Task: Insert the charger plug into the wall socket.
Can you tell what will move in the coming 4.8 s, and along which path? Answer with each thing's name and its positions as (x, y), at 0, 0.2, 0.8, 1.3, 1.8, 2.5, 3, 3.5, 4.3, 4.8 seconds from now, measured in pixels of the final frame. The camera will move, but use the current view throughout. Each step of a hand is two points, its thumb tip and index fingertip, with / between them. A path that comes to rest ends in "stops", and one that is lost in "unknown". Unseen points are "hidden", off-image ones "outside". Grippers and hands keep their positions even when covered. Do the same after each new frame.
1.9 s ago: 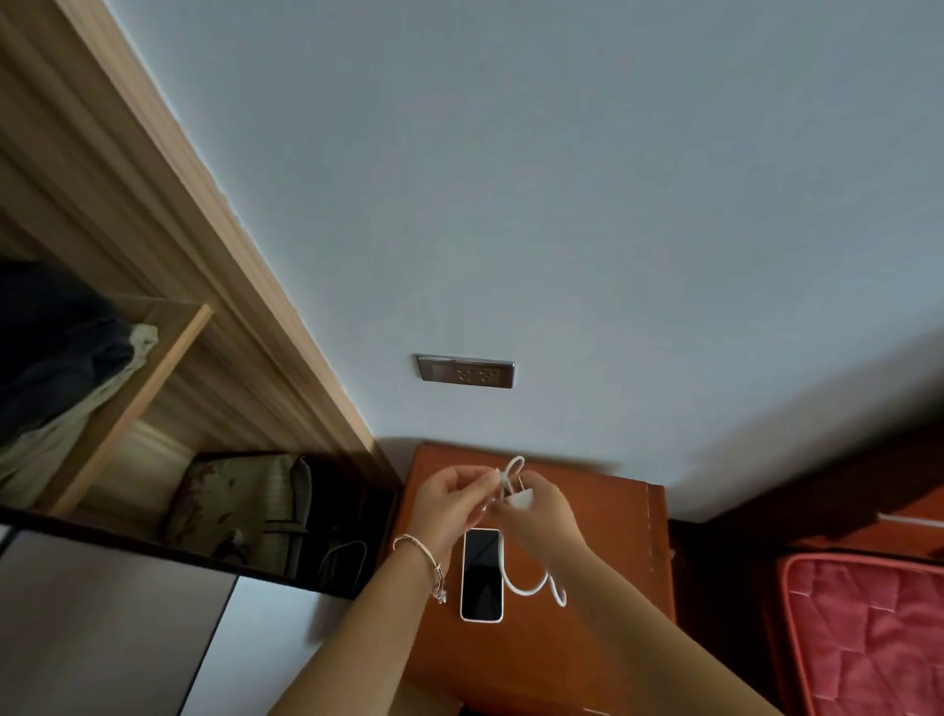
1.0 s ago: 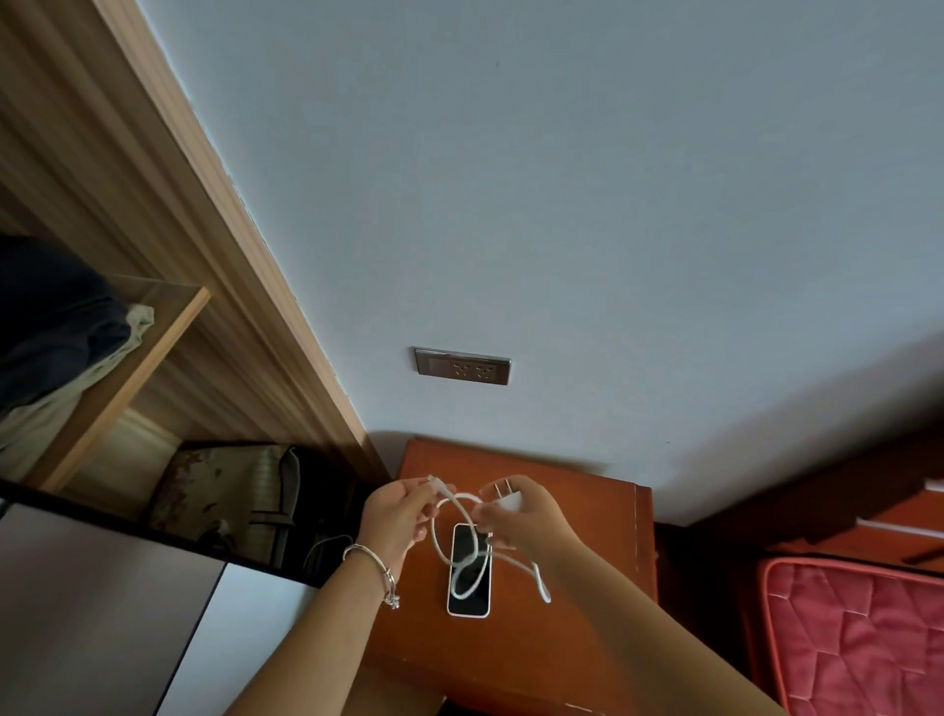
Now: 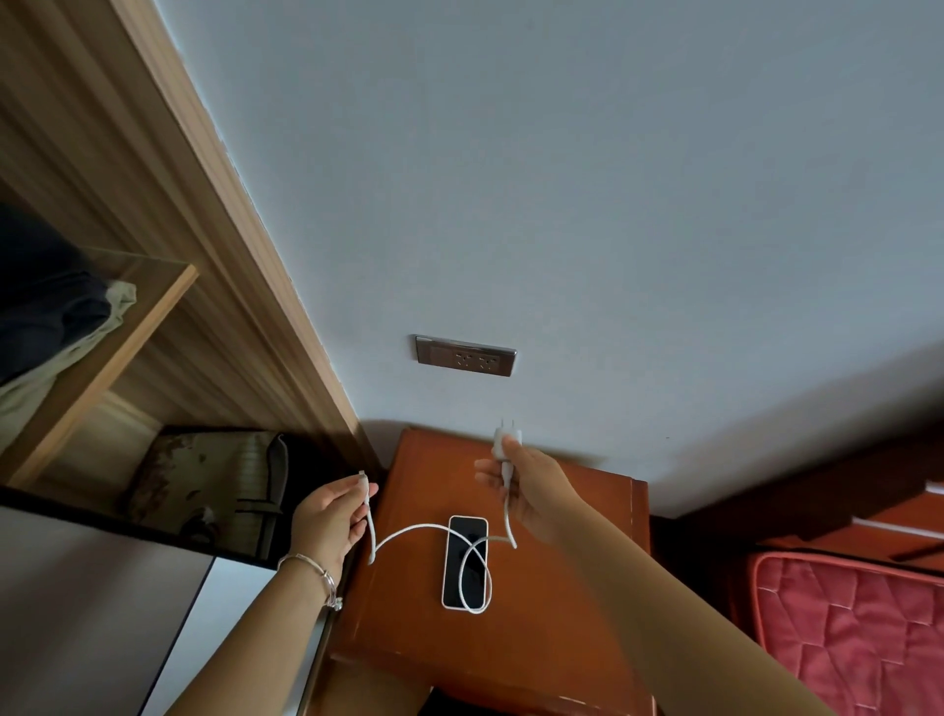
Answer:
white charger plug: (506, 443) (493, 438) (489, 380) (485, 379) (490, 377) (485, 377) (481, 377) (483, 376) (485, 367) (485, 367)
white charging cable: (472, 554) (463, 543) (444, 500) (444, 487) (441, 481) (442, 478) (440, 479) (439, 477) (444, 469) (446, 463)
left hand: (366, 478)/(370, 478) (377, 484)/(382, 482) (399, 479)/(401, 475) (392, 476)/(399, 472) (383, 472)/(389, 467) (389, 476)/(395, 472) (386, 485)/(392, 481) (385, 488)/(390, 482) (387, 478)/(392, 474) (389, 458)/(394, 454)
right hand: (505, 437)/(486, 453) (490, 437)/(477, 452) (484, 382)/(482, 394) (481, 377)/(477, 393) (485, 377)/(481, 390) (481, 379)/(477, 390) (478, 378)/(473, 391) (481, 376)/(475, 389) (481, 369)/(477, 374) (480, 367)/(477, 373)

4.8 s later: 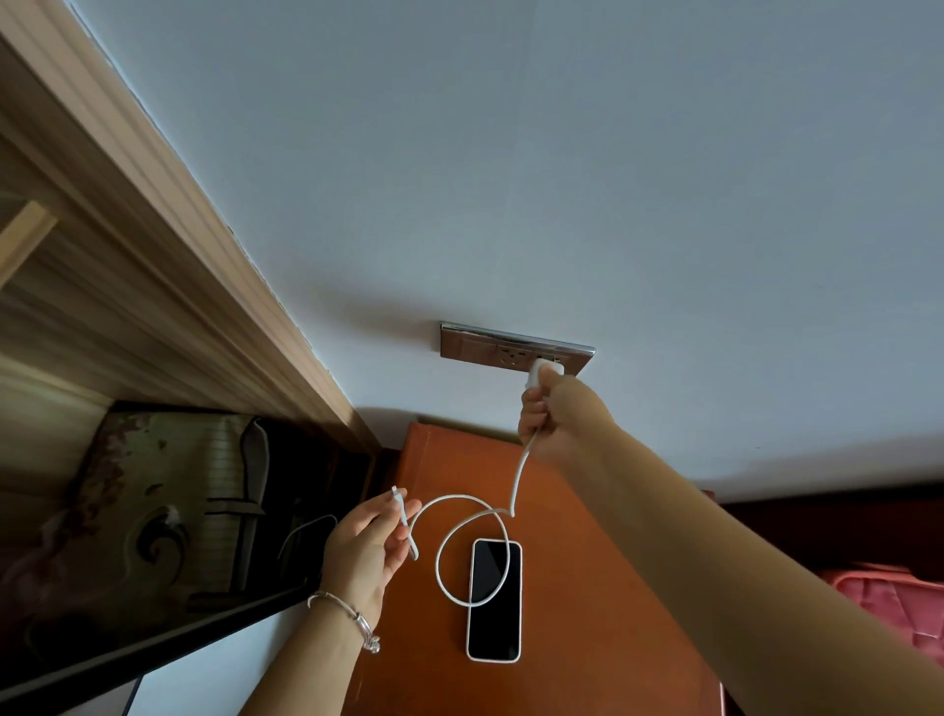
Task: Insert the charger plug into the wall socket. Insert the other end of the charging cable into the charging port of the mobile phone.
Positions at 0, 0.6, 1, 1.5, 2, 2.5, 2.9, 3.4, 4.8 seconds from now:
white charging cable: (485, 514) (486, 506) (484, 500) (486, 504) (487, 517) (507, 585) (494, 645) (489, 640) (535, 606)
left hand: (401, 500)/(408, 493) (405, 462)/(413, 457) (402, 459)/(412, 456) (417, 470)/(426, 469) (435, 510)/(442, 500) (466, 619)/(474, 609) (454, 672)/(461, 648) (447, 659)/(446, 638) (465, 613)/(463, 595)
right hand: (533, 368)/(533, 380) (533, 373)/(539, 389) (537, 363)/(537, 382) (543, 373)/(530, 389) (571, 405)/(558, 418) (582, 598)/(559, 592) (511, 687)/(484, 693) (549, 677)/(550, 690) (623, 657)/(619, 659)

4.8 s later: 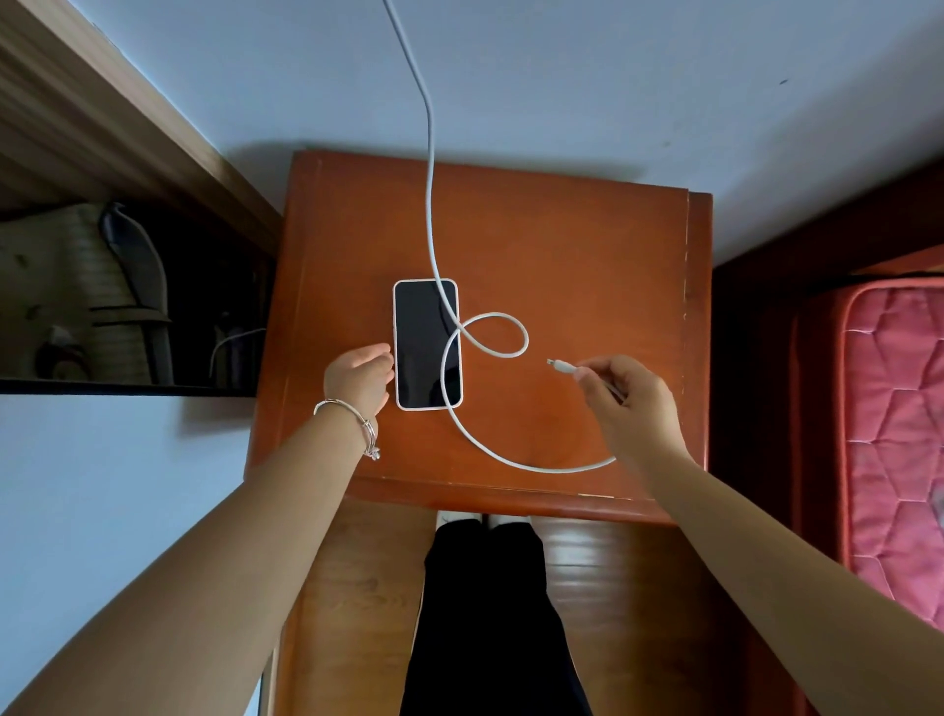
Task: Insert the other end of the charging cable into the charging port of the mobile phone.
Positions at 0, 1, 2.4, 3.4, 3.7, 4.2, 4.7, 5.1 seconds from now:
white charging cable: (466, 328) (476, 326) (439, 259) (434, 258) (436, 258) (434, 257) (441, 261) (466, 257)
smartphone in a white case: (428, 344) (436, 341) (381, 338) (374, 329) (380, 325) (383, 323) (370, 349) (359, 354)
left hand: (389, 361)/(389, 348) (412, 352)/(418, 340) (368, 358)/(367, 352) (368, 356)/(368, 345) (371, 358)/(368, 341) (371, 355)/(372, 335) (356, 375)/(354, 357) (343, 376)/(343, 358)
right hand: (581, 367)/(575, 370) (571, 366)/(561, 388) (451, 382)/(453, 391) (446, 371)/(449, 378) (448, 372)/(451, 380) (445, 384)/(450, 391) (462, 440)/(479, 454) (487, 445)/(516, 454)

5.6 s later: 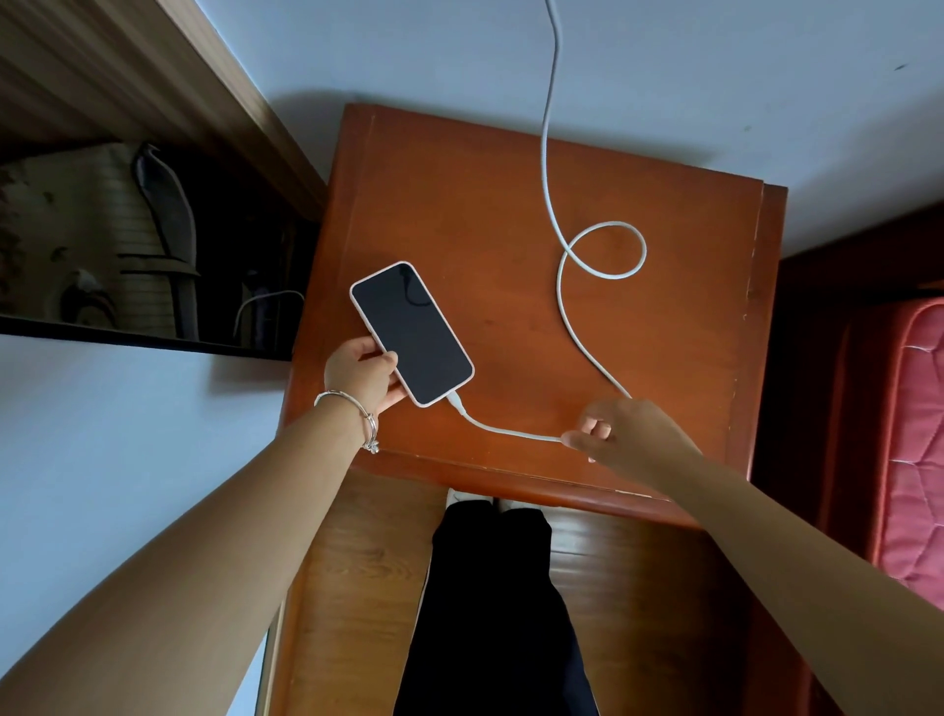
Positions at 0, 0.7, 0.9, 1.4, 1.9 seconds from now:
smartphone in a white case: (411, 334) (438, 319) stops
left hand: (398, 358)/(401, 341) (410, 322)/(409, 314) (406, 325)/(401, 315) (393, 327)/(395, 317) (394, 333)/(398, 328)
right hand: (562, 433)/(581, 443) (563, 457)/(567, 457) (565, 454)/(566, 455) (565, 448)/(565, 450) (579, 445)/(570, 448)

